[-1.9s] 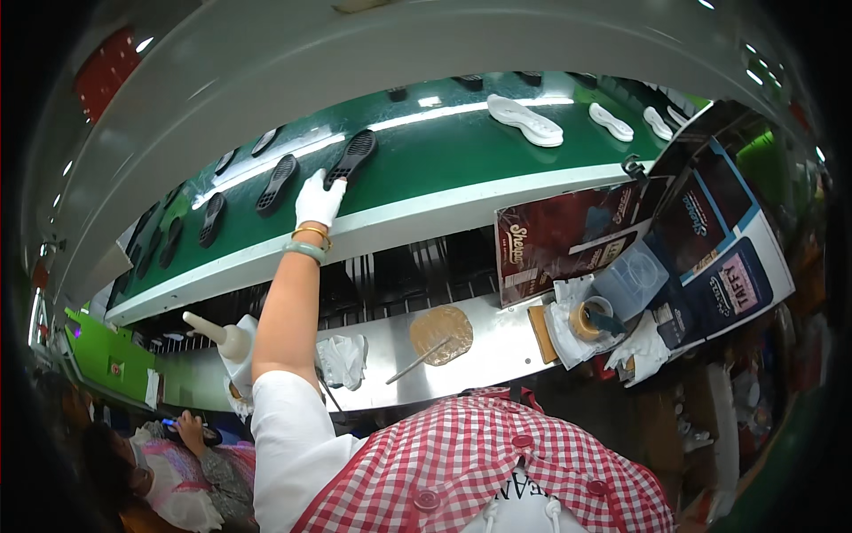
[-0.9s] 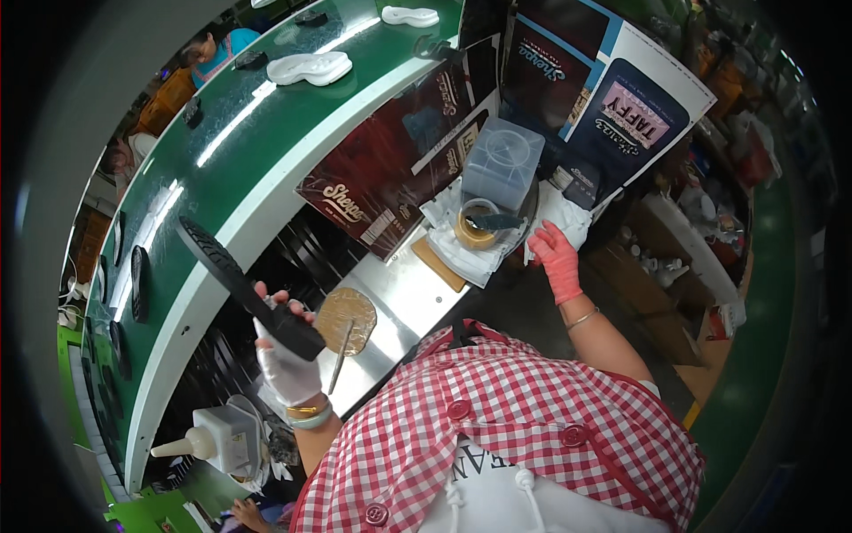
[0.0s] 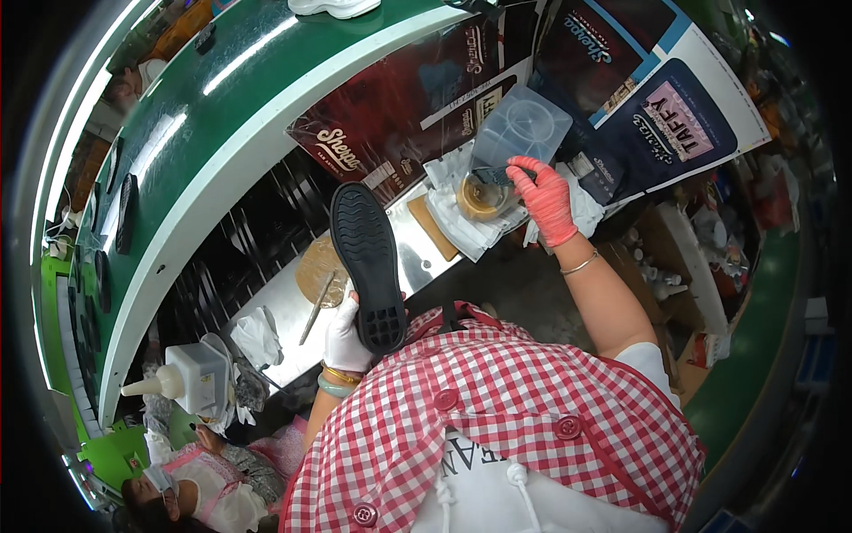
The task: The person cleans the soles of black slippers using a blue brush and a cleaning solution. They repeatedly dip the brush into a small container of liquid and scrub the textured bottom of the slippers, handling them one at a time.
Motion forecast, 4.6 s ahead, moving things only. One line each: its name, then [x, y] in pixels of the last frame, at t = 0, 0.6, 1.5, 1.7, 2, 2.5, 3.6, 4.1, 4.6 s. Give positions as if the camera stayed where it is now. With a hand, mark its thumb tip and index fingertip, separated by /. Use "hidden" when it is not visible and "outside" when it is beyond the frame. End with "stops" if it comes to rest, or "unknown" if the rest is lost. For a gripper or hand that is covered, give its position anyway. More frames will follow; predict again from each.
black slipper sole: [369, 266] [394, 272] [389, 256] [394, 253] [390, 242] [391, 219] [465, 279] [470, 295] [469, 303]
blue brush: [498, 175] [501, 197] [431, 232] [430, 235] [430, 243] [440, 257] [462, 284] [450, 297] [454, 304]
left hand: [346, 290]/[380, 277] [385, 294]/[380, 265] [328, 290]/[384, 252] [329, 288]/[387, 245] [331, 277]/[382, 237] [333, 251]/[384, 209] [396, 237]/[471, 242] [408, 239]/[478, 264] [407, 244]/[471, 276]
right hand: [510, 175]/[511, 167] [511, 191]/[509, 185] [460, 200]/[448, 199] [456, 204]/[444, 203] [455, 214]/[443, 214] [461, 228]/[449, 230] [456, 244]/[454, 260] [434, 268]/[436, 280] [447, 278]/[444, 288]

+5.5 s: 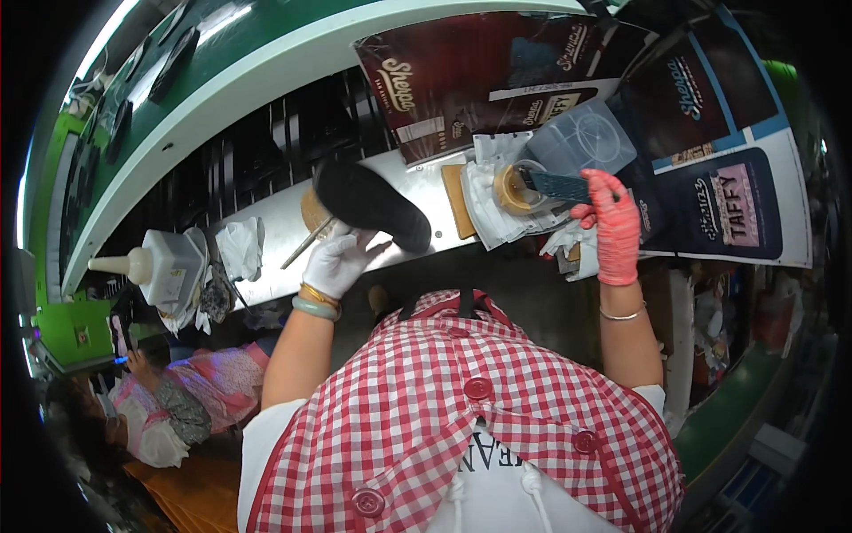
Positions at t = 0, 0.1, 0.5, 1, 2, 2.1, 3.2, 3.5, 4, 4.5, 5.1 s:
black slipper sole: [373, 205] [397, 228] [401, 237] [411, 214] [431, 199] [431, 197] [455, 221] [454, 250] [450, 271] [444, 275] [431, 275]
blue brush: [559, 187] [552, 194] [539, 192] [504, 200] [479, 210] [477, 213] [456, 270] [442, 267] [434, 265] [462, 258] [499, 264]
left hand: [356, 234]/[373, 203] [355, 239]/[379, 222] [367, 251]/[400, 248] [367, 243]/[418, 235] [397, 232]/[449, 217] [397, 229]/[445, 214] [388, 221]/[440, 223] [399, 221]/[449, 235] [404, 227]/[439, 250] [402, 216]/[445, 255] [395, 212]/[431, 259]
right hand: [596, 180]/[585, 177] [574, 189]/[569, 183] [551, 191]/[548, 187] [559, 187]/[537, 182] [516, 197]/[496, 194] [515, 199]/[494, 197] [488, 248]/[467, 248] [467, 232]/[450, 243] [446, 234]/[437, 245] [475, 229]/[461, 239] [518, 240]/[506, 248]

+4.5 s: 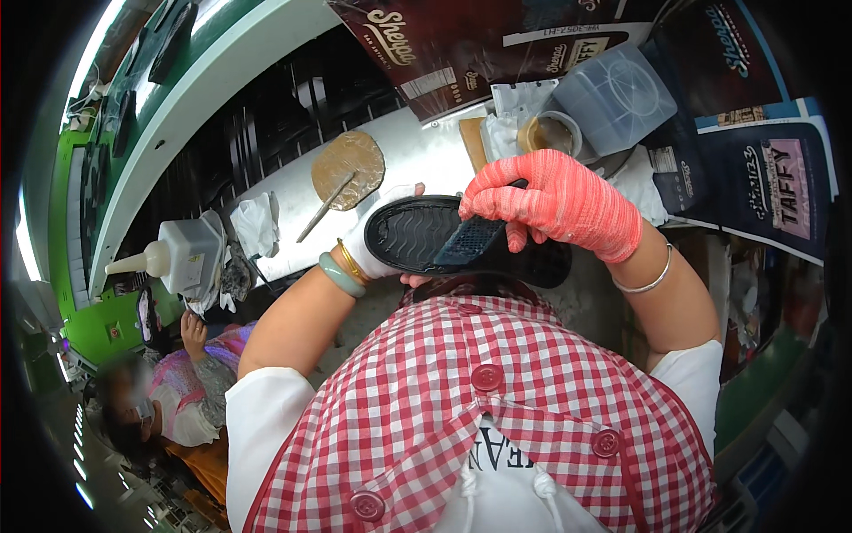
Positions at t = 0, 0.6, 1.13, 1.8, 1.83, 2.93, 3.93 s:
black slipper sole: [466, 240] [458, 238] [454, 226] [311, 189] [276, 188] outside outside
blue brush: [473, 236] [518, 240] [446, 222] [665, 114] [662, 108] [578, 156] [565, 146]
black slipper sole: [173, 40] [173, 40] [173, 40] [173, 40] [173, 40] [165, 11] [319, 227]
left hand: [410, 182]/[462, 224] [402, 178]/[446, 228] [430, 171]/[470, 215] [265, 198]/[336, 155] [228, 205]/[306, 144] [175, 32]/[179, 32] [348, 261]/[350, 188]
right hand: [486, 202]/[472, 212] [540, 212]/[527, 219] [492, 279]/[474, 246] [734, 208]/[704, 137] [738, 203]/[711, 137] [615, 174]/[610, 163] [581, 145]/[579, 141]

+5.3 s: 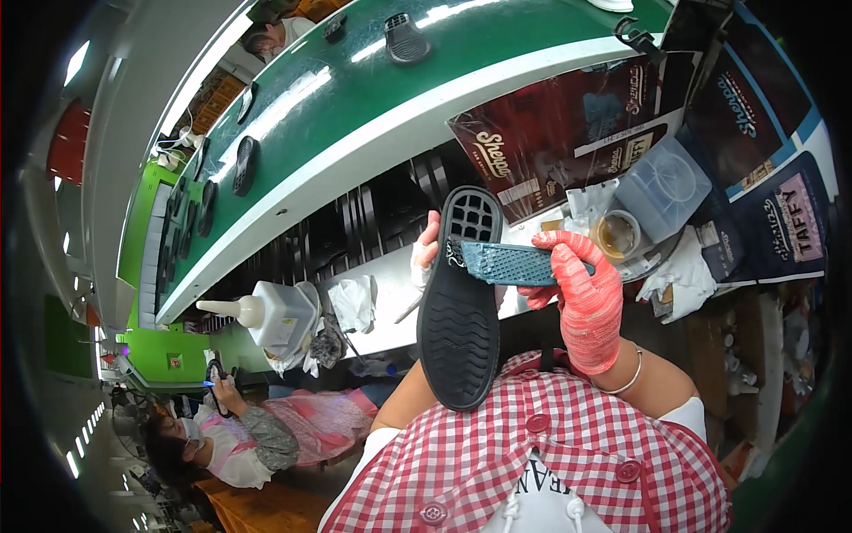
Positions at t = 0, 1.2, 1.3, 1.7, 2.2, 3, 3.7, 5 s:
blue brush: [513, 264] [493, 295] [493, 297] [495, 314] [494, 327] [480, 319] [497, 310] [637, 239]
black slipper sole: [461, 297] [464, 269] [464, 266] [466, 272] [483, 291] [492, 319] [511, 327] [509, 275]
left hand: [449, 247]/[446, 226] [450, 220]/[461, 204] [460, 228]/[462, 203] [500, 239]/[476, 207] [499, 259]/[519, 240] [567, 349]/[550, 317] [563, 375]/[566, 312] [472, 288]/[514, 293]
right hand: [561, 252]/[538, 242] [532, 271]/[510, 271] [532, 275]/[509, 275] [534, 288]/[511, 288] [533, 300]/[512, 304] [508, 280]/[494, 289] [511, 271]/[505, 282] [657, 237]/[651, 231]

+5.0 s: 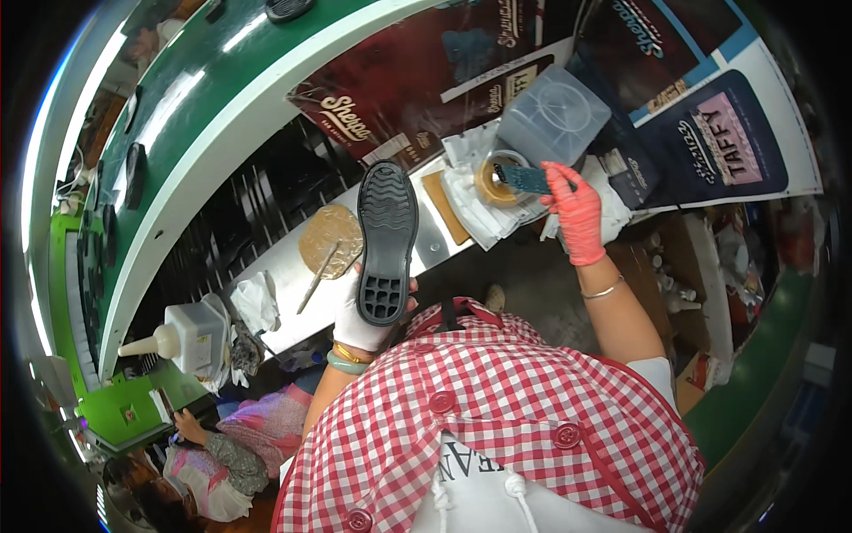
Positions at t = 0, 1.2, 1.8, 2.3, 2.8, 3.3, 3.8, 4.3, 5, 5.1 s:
blue brush: [528, 179] [420, 201] [418, 212] [413, 232] [411, 258] [413, 284] [402, 300] [384, 309] [407, 302] [415, 301]
black slipper sole: [386, 243] [398, 241] [403, 238] [393, 218] [390, 218] [410, 228] [436, 265] [429, 297] [440, 305] [440, 307]
left hand: [350, 265]/[397, 260] [326, 280]/[405, 254] [326, 273]/[409, 252] [325, 248]/[394, 223] [328, 245]/[391, 216] [335, 250]/[397, 223] [351, 250]/[424, 246] [375, 264]/[430, 257] [360, 240]/[434, 271] [358, 238]/[434, 271]
right hand: [552, 173]/[545, 168] [461, 182]/[442, 177] [450, 186]/[435, 188] [442, 201]/[425, 206] [437, 230]/[423, 235] [433, 258]/[423, 264] [403, 258]/[405, 273] [371, 288]/[377, 287] [407, 279]/[406, 283] [412, 277]/[410, 281]

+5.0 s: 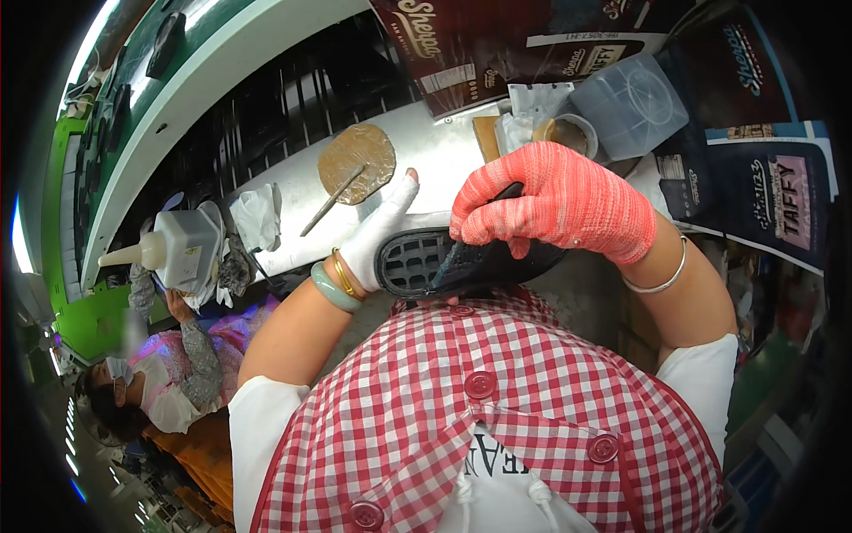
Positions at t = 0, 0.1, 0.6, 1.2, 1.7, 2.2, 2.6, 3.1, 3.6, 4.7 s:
blue brush: [466, 253] [474, 254] [510, 248] [611, 137] [573, 84] [460, 14] outside [570, 21] [554, 139] [585, 152]
black slipper sole: [466, 259] [465, 260] [462, 256] [437, 179] [426, 139] [371, 86] [365, 65] outside stops
black slipper sole: [165, 44] [165, 44] [165, 44] [165, 44] [165, 44] [165, 44] [165, 44] [165, 44] [177, 22] [357, 182]
left hand: [406, 166]/[478, 221] [405, 163]/[478, 221] [396, 165]/[470, 218] [353, 209]/[419, 166] [307, 215]/[393, 132] [253, 160]/[305, 86] [245, 121]/[293, 64] outside [193, 29]/[181, 46] [362, 224]/[384, 172]
right hand: [477, 226]/[466, 229] [481, 225]/[470, 228] [524, 218]/[514, 219] [683, 126]/[650, 114] [664, 96]/[630, 72] [616, 91]/[573, 32] [691, 55]/[639, 5] [694, 103]/[661, 60] [627, 181]/[608, 155] [603, 151]/[598, 147]

